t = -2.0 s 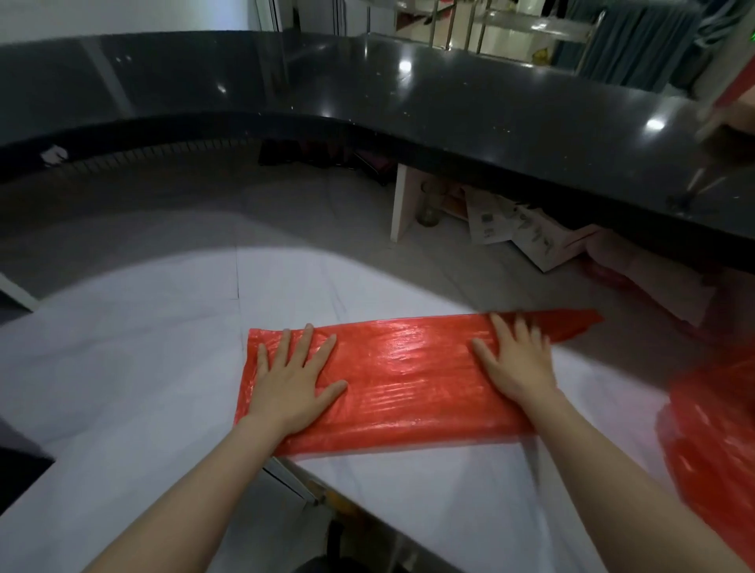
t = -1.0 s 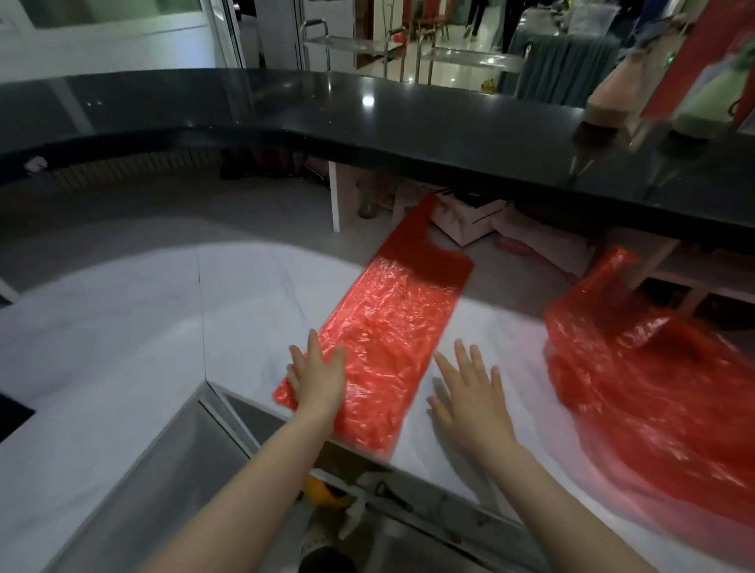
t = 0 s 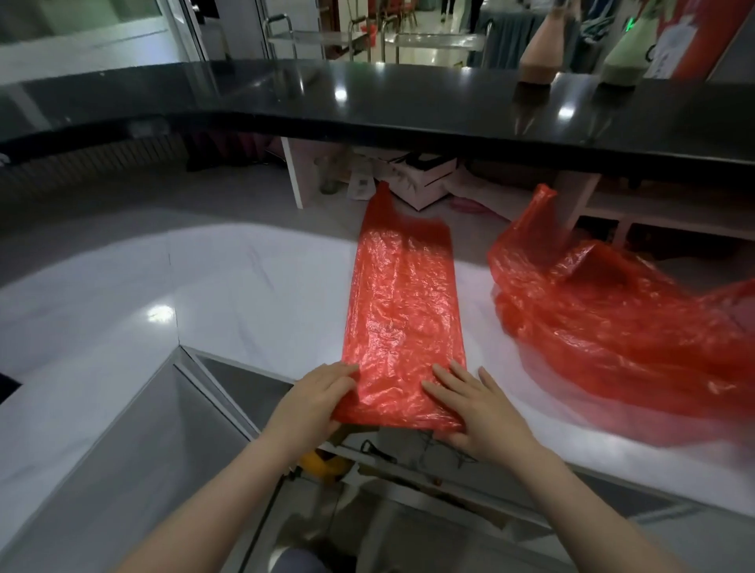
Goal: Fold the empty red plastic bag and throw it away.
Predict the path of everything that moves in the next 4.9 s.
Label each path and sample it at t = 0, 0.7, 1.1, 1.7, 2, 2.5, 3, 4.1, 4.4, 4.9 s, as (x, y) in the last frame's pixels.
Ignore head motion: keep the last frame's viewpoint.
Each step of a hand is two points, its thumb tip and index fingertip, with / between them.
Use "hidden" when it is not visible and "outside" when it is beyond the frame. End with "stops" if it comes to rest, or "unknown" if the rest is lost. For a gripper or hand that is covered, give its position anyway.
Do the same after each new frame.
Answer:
red plastic bag: (403, 317) (409, 307) (404, 310) (403, 313) (407, 321) (413, 316) (413, 316) (415, 332) (411, 331) (405, 339)
left hand: (338, 426)/(352, 396) (350, 360)/(346, 390) (358, 362)/(352, 360) (361, 401)/(389, 364) (354, 405)/(369, 381) (361, 358)/(356, 342) (368, 374)/(368, 352) (359, 372)/(355, 336) (369, 395)/(361, 356) (347, 397)/(361, 374)
right hand: (435, 432)/(422, 374) (458, 374)/(458, 373) (462, 368)/(463, 368) (434, 409)/(438, 370) (439, 438)/(446, 384) (466, 382)/(472, 361) (459, 380)/(460, 371) (463, 380)/(476, 355) (451, 389)/(465, 366) (439, 434)/(451, 374)

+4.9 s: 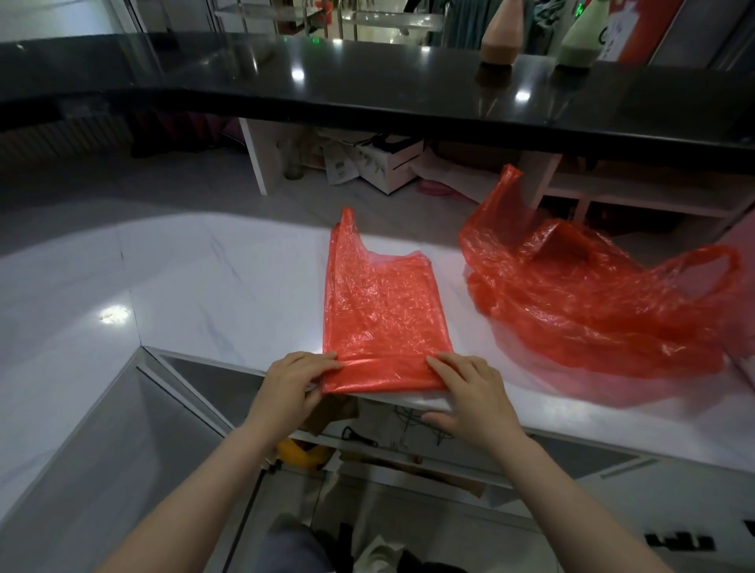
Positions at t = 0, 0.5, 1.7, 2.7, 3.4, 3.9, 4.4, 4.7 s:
red plastic bag: (382, 324) (385, 326) (387, 343) (381, 361) (382, 375) (384, 365) (384, 353) (381, 342)
left hand: (327, 386)/(340, 362) (331, 354)/(324, 324) (331, 364)/(326, 350) (334, 363)/(317, 331) (333, 382)/(341, 370) (333, 372)/(350, 342) (341, 351)/(341, 336) (340, 339)/(345, 310)
right hand: (421, 414)/(429, 355) (440, 357)/(449, 343) (448, 366)/(460, 337) (438, 358)/(453, 344) (437, 391)/(428, 376) (421, 367)/(423, 349) (428, 345)/(431, 344) (427, 332)/(436, 328)

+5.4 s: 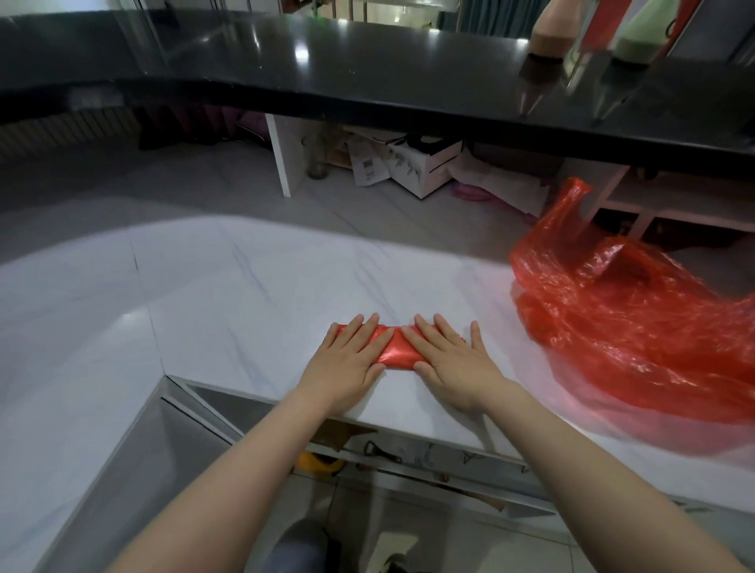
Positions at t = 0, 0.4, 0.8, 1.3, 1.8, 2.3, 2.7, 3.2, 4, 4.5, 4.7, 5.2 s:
red plastic bag: (396, 347) (340, 314) (298, 344) stops
red plastic bag: (637, 328) (637, 328) (637, 328) (593, 304) (560, 285) (505, 273) (439, 314) (414, 298) (453, 283) (450, 289) (445, 288) (444, 256)
left hand: (383, 358)/(389, 320) (320, 324)/(327, 277) (420, 283)/(437, 233) (539, 296)/(555, 248) (476, 325)/(474, 281) (572, 391)/(509, 276) (496, 381)/(447, 305) (458, 494)/(354, 289) (239, 300)/(261, 288) (228, 306)/(262, 293) (225, 287)/(266, 250) (264, 276)/(274, 237)
right hand: (414, 358)/(406, 321) (343, 321)/(345, 280) (557, 340)/(582, 289) (703, 340)/(688, 338) (641, 292)/(637, 299) (604, 225)/(625, 205) (502, 389)/(455, 336) (573, 376)/(559, 366) outside outside outside/(754, 283) outside

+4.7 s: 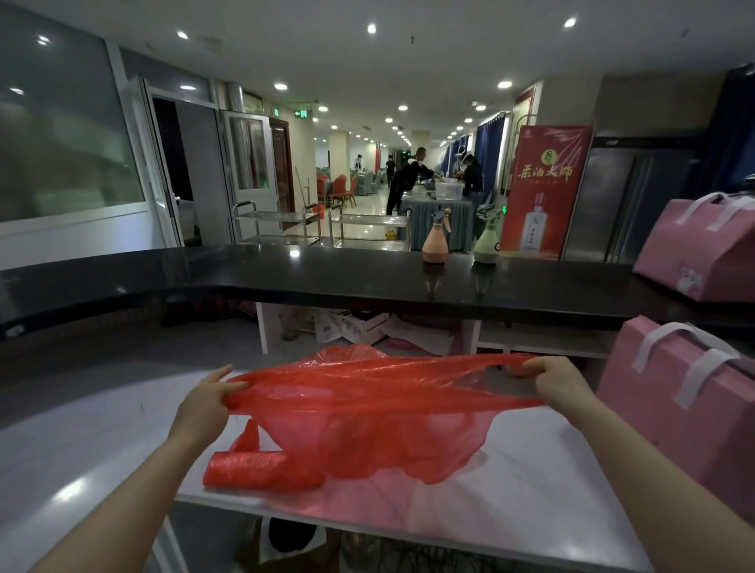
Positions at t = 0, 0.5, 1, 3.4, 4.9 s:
red plastic bag: (372, 408) (367, 385) (365, 423) (380, 439) (395, 448)
left hand: (217, 397)/(244, 376) (241, 390)/(250, 368) (261, 462)/(274, 438) (332, 381)/(343, 377) (328, 372)/(326, 376)
right hand: (544, 380)/(514, 376) (534, 350)/(550, 321) (503, 411)/(496, 407) (498, 395)/(486, 394) (532, 401)/(525, 392)

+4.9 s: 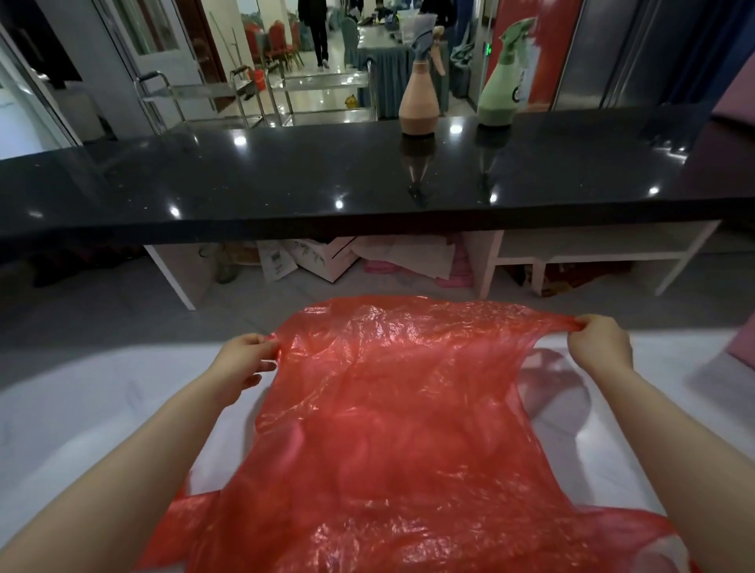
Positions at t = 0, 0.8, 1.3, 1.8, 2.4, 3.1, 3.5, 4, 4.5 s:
red plastic bag: (395, 437) (372, 417) (375, 434) (389, 430) (403, 435) (417, 430) (429, 421) stops
left hand: (280, 341)/(276, 351) (248, 288)/(257, 313) (260, 328)/(259, 343) (266, 351)/(272, 361) (291, 382)/(291, 386) (290, 384)/(281, 383) (337, 430)/(318, 390) (322, 420)/(305, 381) (354, 499)/(336, 439)
right hand: (581, 340)/(568, 323) (576, 316)/(574, 300) (577, 324)/(576, 310) (492, 317)/(497, 306) (425, 339)/(434, 311) (364, 338)/(354, 313) (311, 366)/(302, 340) (328, 339)/(314, 320) (417, 471)/(420, 419)

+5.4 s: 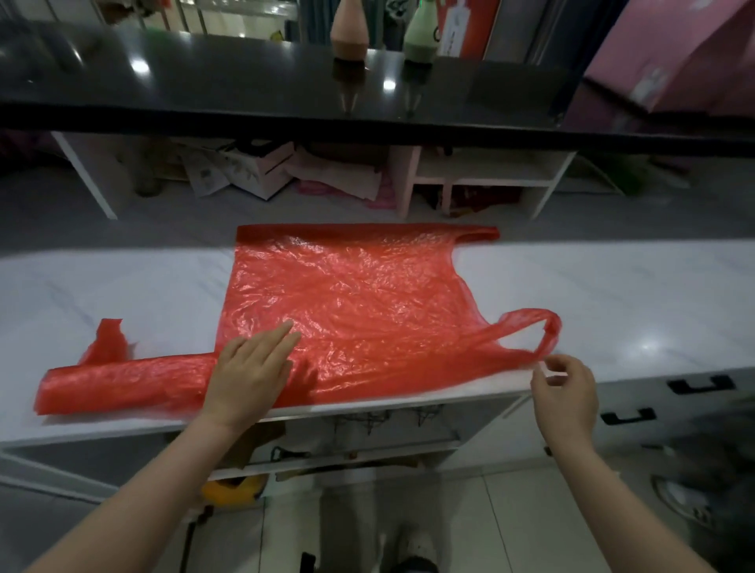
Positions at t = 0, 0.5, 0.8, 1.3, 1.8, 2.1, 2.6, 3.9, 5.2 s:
red plastic bag: (352, 310) (348, 312) (347, 310) (360, 309) (360, 309) (360, 309) (360, 309) (422, 319) (350, 298)
left hand: (292, 358)/(294, 334) (396, 334)/(359, 312) (402, 343)/(361, 313) (400, 345)/(361, 313) (389, 325)/(353, 311) (328, 327)/(321, 300) (304, 329)/(285, 295) (284, 437)/(300, 397) (189, 321)/(210, 332)
right hand: (539, 370)/(544, 359) (544, 326)/(545, 318) (555, 336)/(553, 331) (453, 344)/(441, 309) (507, 354)/(499, 318) (482, 304)/(469, 282) (337, 329)/(341, 293) (548, 363)/(532, 357) (455, 291)/(458, 281)

